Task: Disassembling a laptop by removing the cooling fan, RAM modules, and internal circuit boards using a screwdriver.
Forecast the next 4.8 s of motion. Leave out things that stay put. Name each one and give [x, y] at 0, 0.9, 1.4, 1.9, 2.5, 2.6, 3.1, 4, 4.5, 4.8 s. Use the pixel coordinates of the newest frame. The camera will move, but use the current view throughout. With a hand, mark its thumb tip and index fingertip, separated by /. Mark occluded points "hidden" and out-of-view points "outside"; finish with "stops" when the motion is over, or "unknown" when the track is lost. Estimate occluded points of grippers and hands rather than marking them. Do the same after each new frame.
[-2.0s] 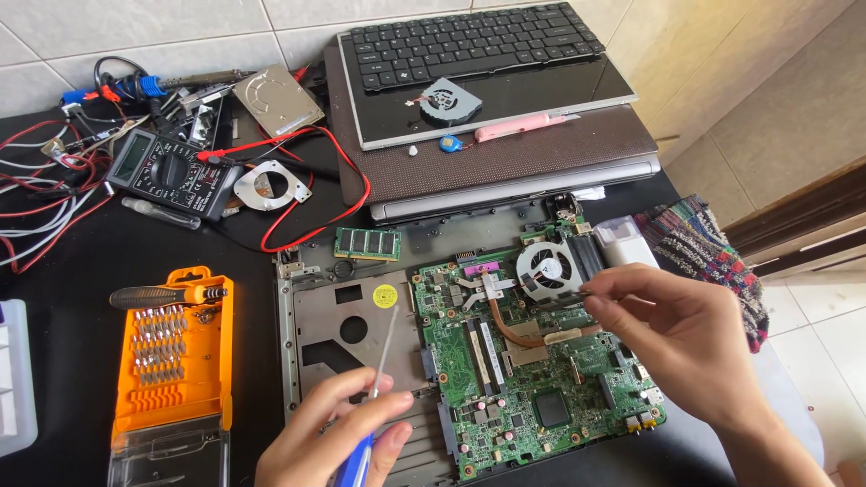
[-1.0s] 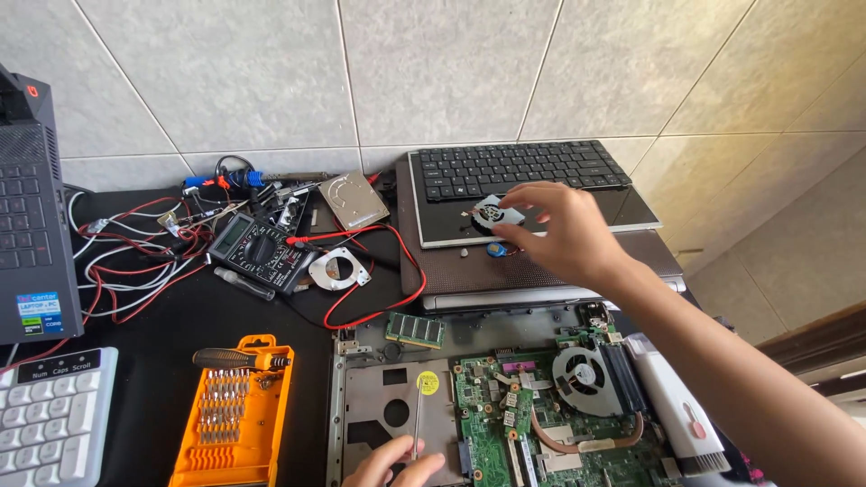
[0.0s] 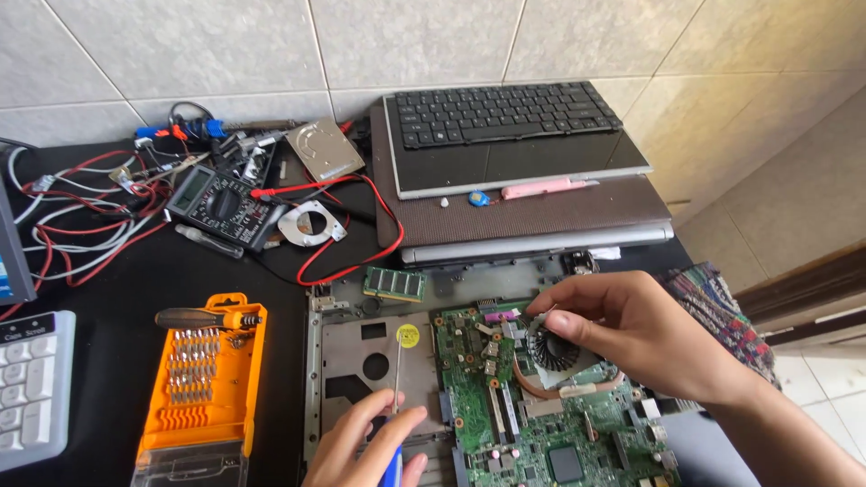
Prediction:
loose grey blower fan with short cable: [558, 346] [647, 445] [648, 453] [649, 454] [647, 451] [646, 451] [641, 444] [632, 473] outside outside
left hand: [413, 452]/[421, 411] [413, 451]/[423, 417] [418, 450]/[427, 419] [418, 451]/[426, 418] [419, 451]/[427, 417] [419, 451]/[427, 417] [420, 452]/[428, 418] [440, 472]/[431, 419] stops
right hand: [547, 320]/[527, 316] outside/[649, 458] outside/[655, 477] outside/[659, 478] outside/[655, 474] outside/[656, 475] outside/[649, 469] outside/[640, 476] [602, 481]/[598, 459] [614, 465]/[607, 459]

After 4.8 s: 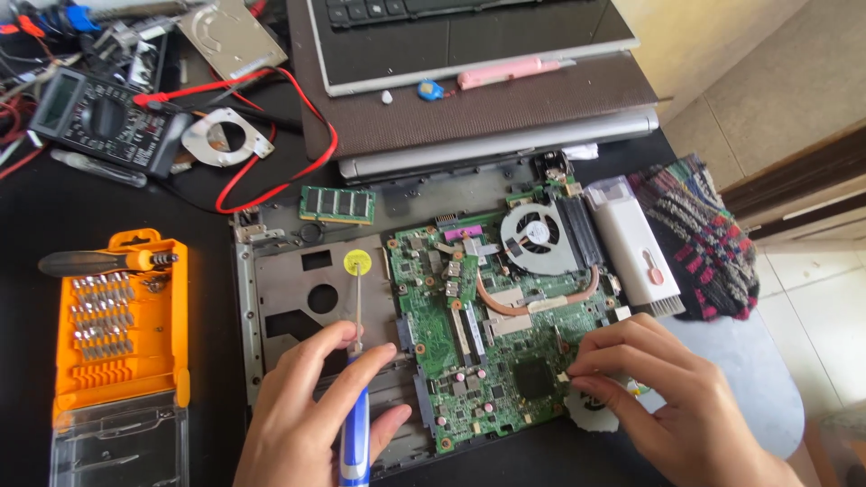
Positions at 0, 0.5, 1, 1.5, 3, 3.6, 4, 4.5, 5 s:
loose grey blower fan with short cable: [599, 403] [570, 276] [553, 395] [589, 441] [573, 452] [571, 453] [565, 454] [607, 96] [463, 3]
blue and white screwdriver: [356, 368] [358, 365] [353, 367] [354, 367] [354, 365] [355, 365] [356, 364] [366, 352] [369, 338]
left hand: [403, 403]/[388, 354] [397, 398]/[386, 354] [396, 398]/[382, 354] [395, 399]/[383, 351] [393, 396]/[381, 349] [393, 396]/[383, 351] [393, 394]/[386, 350] [405, 390]/[398, 344] [388, 357]/[397, 332]
right hand: [583, 379]/[576, 374] [591, 237]/[595, 239] [542, 373]/[534, 374] [551, 421]/[550, 422] [546, 422]/[541, 422] [538, 424]/[538, 423] [548, 420]/[546, 414] [645, 64]/[640, 53] outside

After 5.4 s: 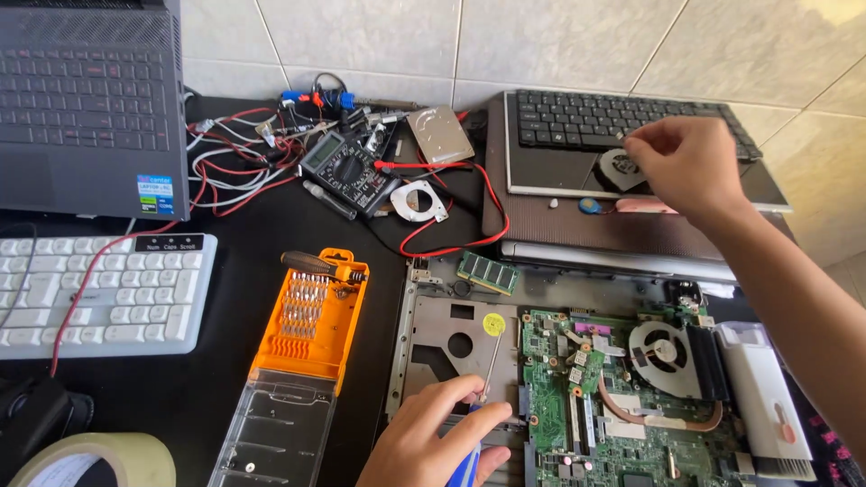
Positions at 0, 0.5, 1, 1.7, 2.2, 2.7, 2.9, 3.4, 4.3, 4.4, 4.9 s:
blue and white screwdriver: [478, 410] [466, 426] [470, 422] [472, 425] [472, 419] [471, 419] [473, 418] [510, 405] [484, 389] stops
green RAM module: [487, 273] [487, 273] [487, 273] [487, 273] [487, 273] [487, 273] [487, 273] [487, 273] [491, 268] [490, 272] [560, 379]
small green USB circuit board: [585, 368] [585, 368] [583, 376] [645, 348] [626, 359] [591, 380] [623, 351] stops
left hand: [501, 441]/[503, 412] [495, 458]/[491, 422] [510, 460]/[495, 414] [497, 453]/[490, 419] [495, 447]/[487, 411] [497, 448]/[488, 412] [491, 443]/[485, 406] [484, 433]/[504, 398] [476, 417]/[496, 413] [478, 418]/[496, 412] [531, 417]/[513, 362]
right hand: [630, 140]/[629, 143] [567, 395]/[577, 349] [577, 406]/[587, 355] [633, 378]/[658, 327] [617, 392]/[642, 336] [585, 410]/[600, 357] [613, 378]/[630, 334] [611, 373]/[620, 340] [512, 286]/[525, 286] [511, 289]/[522, 291] [607, 460]/[586, 431]

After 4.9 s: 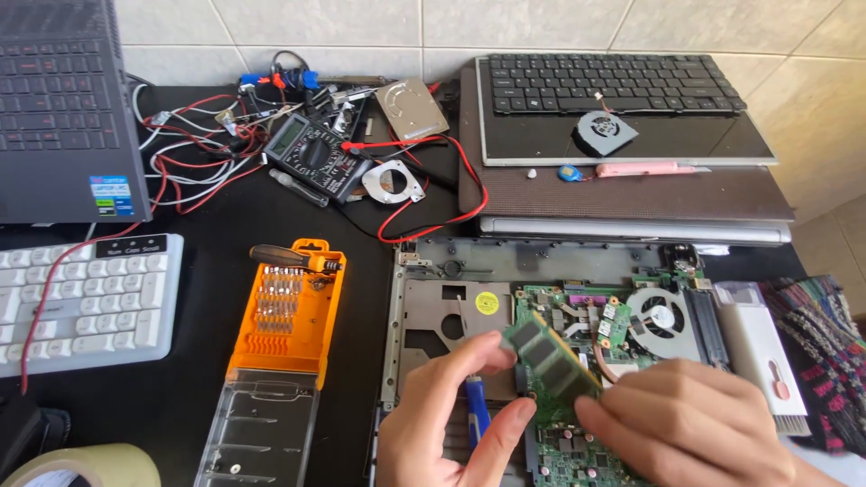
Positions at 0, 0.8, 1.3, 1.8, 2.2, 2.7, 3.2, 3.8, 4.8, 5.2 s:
green RAM module: [551, 357] [532, 352] [520, 382] [531, 394] [547, 406] [564, 375] [561, 374] [564, 371] [560, 375] [558, 380]
left hand: [523, 399]/[501, 343] [529, 377]/[525, 358] [508, 404]/[520, 390] [506, 401]/[526, 399] [518, 411]/[542, 407] [560, 387]/[548, 353] [555, 381]/[556, 351] [555, 376]/[556, 339] [563, 402]/[548, 344] [561, 427]/[549, 346]
right hand: [604, 437]/[581, 409] [638, 366]/[628, 356] [605, 361]/[603, 353] [603, 357]/[600, 352] [604, 359]/[600, 349] stops

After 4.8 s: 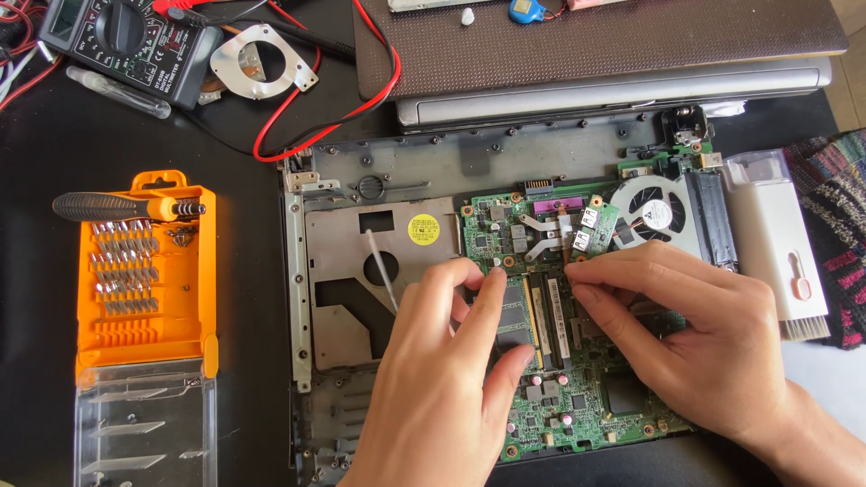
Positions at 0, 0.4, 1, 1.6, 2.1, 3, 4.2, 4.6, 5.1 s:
left hand: [523, 348]/[499, 277] [523, 371]/[502, 278] [518, 381]/[503, 275] [515, 378]/[493, 283] [514, 376]/[489, 289] [503, 385]/[485, 293] [511, 382]/[495, 289] [516, 383]/[496, 283] [519, 378]/[500, 280]

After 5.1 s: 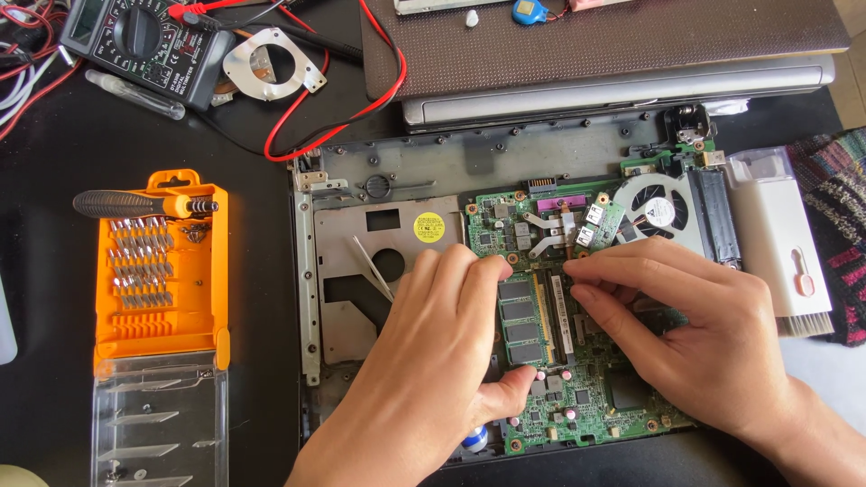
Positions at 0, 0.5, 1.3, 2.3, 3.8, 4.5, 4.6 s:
green RAM module: [521, 321] [533, 319] [539, 319] [543, 321] [546, 327] stops
left hand: [523, 372]/[505, 276] [540, 380]/[517, 273] [552, 374]/[520, 278] [553, 356]/[544, 309] [497, 317]/[530, 298] [533, 333]/[530, 325] [532, 330]/[527, 321]

